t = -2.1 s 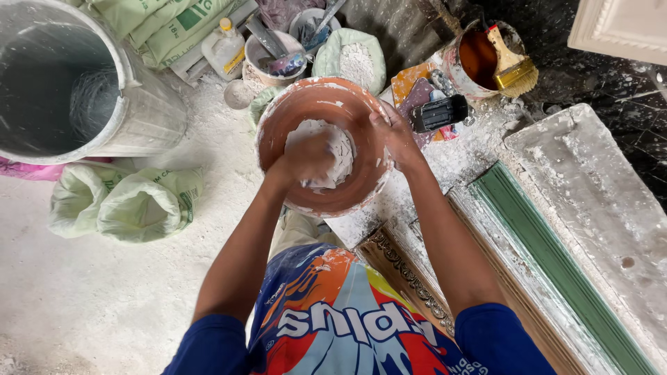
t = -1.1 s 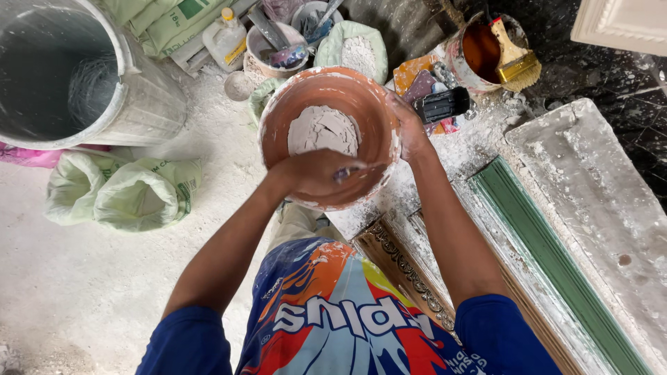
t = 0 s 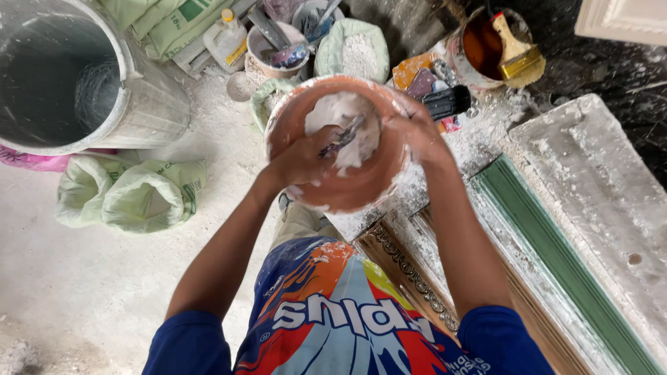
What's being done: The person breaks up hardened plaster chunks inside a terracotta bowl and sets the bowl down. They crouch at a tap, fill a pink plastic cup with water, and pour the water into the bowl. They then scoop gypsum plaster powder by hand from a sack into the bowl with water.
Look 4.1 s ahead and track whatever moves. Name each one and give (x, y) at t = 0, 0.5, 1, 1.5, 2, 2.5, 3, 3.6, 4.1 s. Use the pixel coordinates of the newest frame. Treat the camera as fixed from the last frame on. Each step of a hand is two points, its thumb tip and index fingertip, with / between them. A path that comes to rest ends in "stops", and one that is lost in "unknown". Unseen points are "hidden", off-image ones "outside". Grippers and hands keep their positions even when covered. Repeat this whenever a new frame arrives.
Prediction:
terracotta bowl: (338, 144) (332, 129) (327, 137) (300, 127) (286, 130) (281, 131) (288, 125) (295, 128) (299, 114)
metal scraper with purple handle: (344, 136) (343, 116) (342, 96) hidden hidden hidden hidden hidden hidden
left hand: (331, 162)/(339, 137) (353, 142)/(345, 113) (332, 124)/(330, 117) (301, 108)/(303, 95) (297, 125)/(286, 118) (294, 125)/(290, 124) (309, 144)/(306, 144) (322, 144)/(320, 141) (311, 135)/(308, 138)
right hand: (386, 122)/(380, 88) (359, 99)/(344, 72) (349, 96)/(342, 74) (311, 80)/(301, 58) (290, 78)/(282, 56) (284, 82)/(278, 58) (290, 70)/(285, 49) (299, 78)/(286, 59) (304, 67)/(291, 52)

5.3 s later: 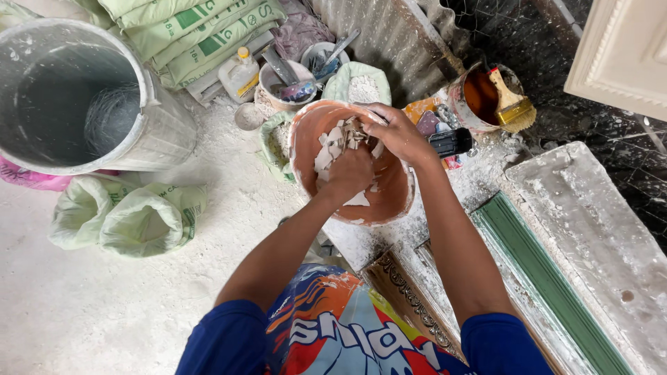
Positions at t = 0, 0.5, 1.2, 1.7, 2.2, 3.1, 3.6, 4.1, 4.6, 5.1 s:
terracotta bowl: (351, 162) (341, 161) (331, 173) (326, 166) (296, 180) (240, 126) (275, 129) (314, 127) (321, 125) (319, 127)
metal scraper with purple handle: hidden hidden hidden hidden hidden (270, 133) (309, 157) (329, 185) (295, 180) (281, 168)
left hand: (364, 161)/(359, 162) (359, 166)/(356, 163) (344, 171)/(346, 171) (338, 172)/(340, 169) (319, 195)/(322, 190) (268, 154)/(267, 156) (287, 182)/(292, 170) (303, 195)/(301, 184) (293, 188)/(295, 173) (277, 181)/(282, 167)
right hand: (368, 128)/(359, 111) (358, 130)/(345, 110) (346, 135)/(336, 118) (332, 132)/(323, 115) (301, 142)/(289, 126) (253, 75)/(254, 64) (286, 73)/(286, 64) (327, 73)/(323, 64) (335, 72)/(328, 60) (337, 76)/(330, 63)

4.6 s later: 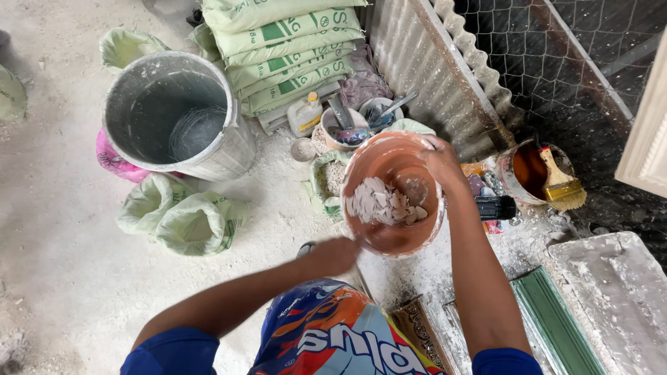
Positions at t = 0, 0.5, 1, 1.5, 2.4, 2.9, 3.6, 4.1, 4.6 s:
terracotta bowl: (394, 194) (391, 195) (385, 195) (380, 192) (413, 192) (356, 115) (340, 74) (342, 73) (330, 73)
metal scraper with purple handle: (361, 239) (349, 224) (348, 204) (332, 181) (319, 164) (257, 150) (283, 130) (278, 144) (291, 131)
left hand: (358, 246)/(361, 232) (344, 236)/(350, 223) (340, 220)/(344, 208) (331, 188)/(337, 181) (312, 182)/(313, 175) (255, 169)/(256, 163) (279, 142)/(278, 141) (274, 154)/(273, 153) (288, 140)/(288, 139)
right hand: (416, 153)/(411, 140) (416, 156)/(412, 143) (407, 157)/(403, 143) (399, 154)/(397, 143) (444, 222)/(440, 226) (378, 151)/(396, 113) (348, 118)/(349, 79) (352, 112)/(348, 76) (345, 109)/(329, 82)

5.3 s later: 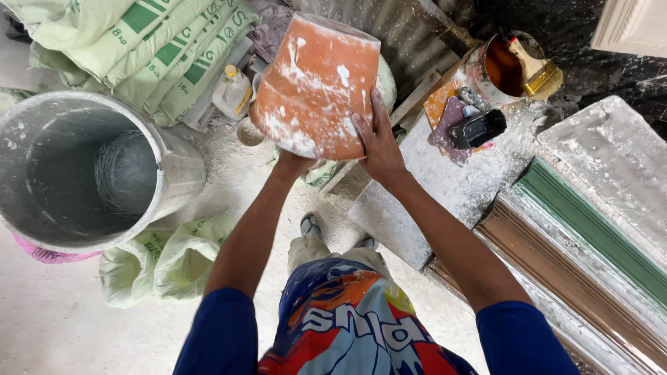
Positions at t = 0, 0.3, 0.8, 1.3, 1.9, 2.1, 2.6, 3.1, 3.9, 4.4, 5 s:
terracotta bowl: (318, 89) (327, 95) (362, 85) (407, 112) (487, 203) (487, 203) (512, 186) (517, 190) (487, 199) (451, 183) (426, 174)
metal scraper with purple handle: (310, 177) (315, 175) (323, 172) (307, 161) (424, 101) (456, 104) (465, 110) stops
wide paintbrush with wooden handle: (536, 69) (536, 69) (536, 69) (536, 69) (536, 69) (536, 69) (537, 70) (535, 36) (515, 21) (395, 135) (389, 177)
left hand: (334, 135)/(337, 113) (346, 143)/(345, 120) (331, 191)/(324, 184) (329, 188)/(322, 181) (505, 100)/(500, 92) (538, 92)/(536, 89) (627, 41)/(606, 46) (627, 33)/(617, 29) outside (481, 130)/(474, 110) (438, 187)/(432, 168)
right hand: (354, 141)/(350, 108) (363, 145)/(357, 118) (403, 131)/(428, 87) (451, 156)/(461, 134) (530, 230)/(519, 227) (534, 217)/(522, 221) (557, 193)/(546, 174) (559, 195)/(548, 175) (538, 213)/(522, 222) (483, 221)/(477, 214) (444, 234)/(475, 203)

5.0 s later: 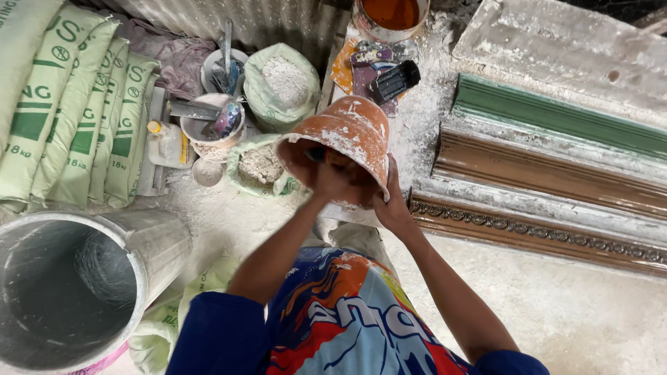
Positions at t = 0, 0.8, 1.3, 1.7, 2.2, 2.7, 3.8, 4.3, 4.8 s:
terracotta bowl: (337, 149) (351, 153) (340, 147) (335, 152) (341, 158) (345, 163) (335, 156) stops
wide paintbrush with wooden handle: (328, 157) (341, 180) (328, 177) (348, 190) (349, 156) (373, 160) (348, 160) (327, 165) (331, 159)
left hand: (352, 156)/(340, 140) (354, 188)/(352, 181) (347, 171)/(346, 159) (367, 193)/(367, 180) (364, 161)/(364, 159) (364, 149)/(362, 151) (337, 155)/(332, 156) (326, 149)/(326, 147) (323, 160)/(327, 152)
right hand: (380, 195)/(392, 154) (389, 199)/(401, 156) (376, 197)/(394, 159) (379, 179)/(391, 152) (376, 123)/(372, 107) (366, 125)/(356, 116) (347, 102)/(338, 97) (342, 99)/(337, 95) (343, 96)/(337, 93)

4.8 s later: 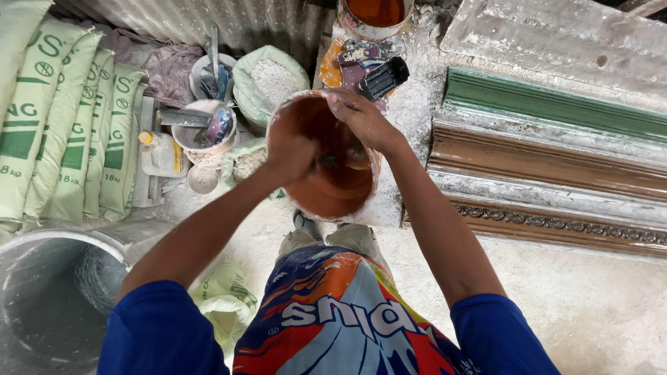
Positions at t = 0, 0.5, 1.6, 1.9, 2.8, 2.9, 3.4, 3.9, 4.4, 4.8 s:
terracotta bowl: (323, 155) (325, 158) (331, 178) (327, 169) (332, 160) (335, 156) (370, 156) (389, 141) (384, 151) (395, 194)
wide paintbrush with wooden handle: (325, 159) (322, 146) (346, 178) (358, 176) (347, 184) (337, 145) (359, 12) outside outside outside
left hand: (315, 162)/(318, 154) (315, 167)/(315, 147) (345, 159)/(352, 154) (350, 174)/(352, 172) (353, 189)/(350, 185) (351, 146)/(351, 145) (371, 6)/(374, 6) outside (362, 41)/(360, 46) (357, 153)/(358, 162)
right hand: (329, 98)/(324, 95) (338, 102)/(333, 96) (344, 136)/(331, 125) (342, 124)/(332, 112) (363, 112)/(359, 100) (375, 114)/(367, 102) (416, 156)/(412, 147) (434, 139)/(428, 134) (432, 160)/(422, 155) (440, 220)/(429, 211)

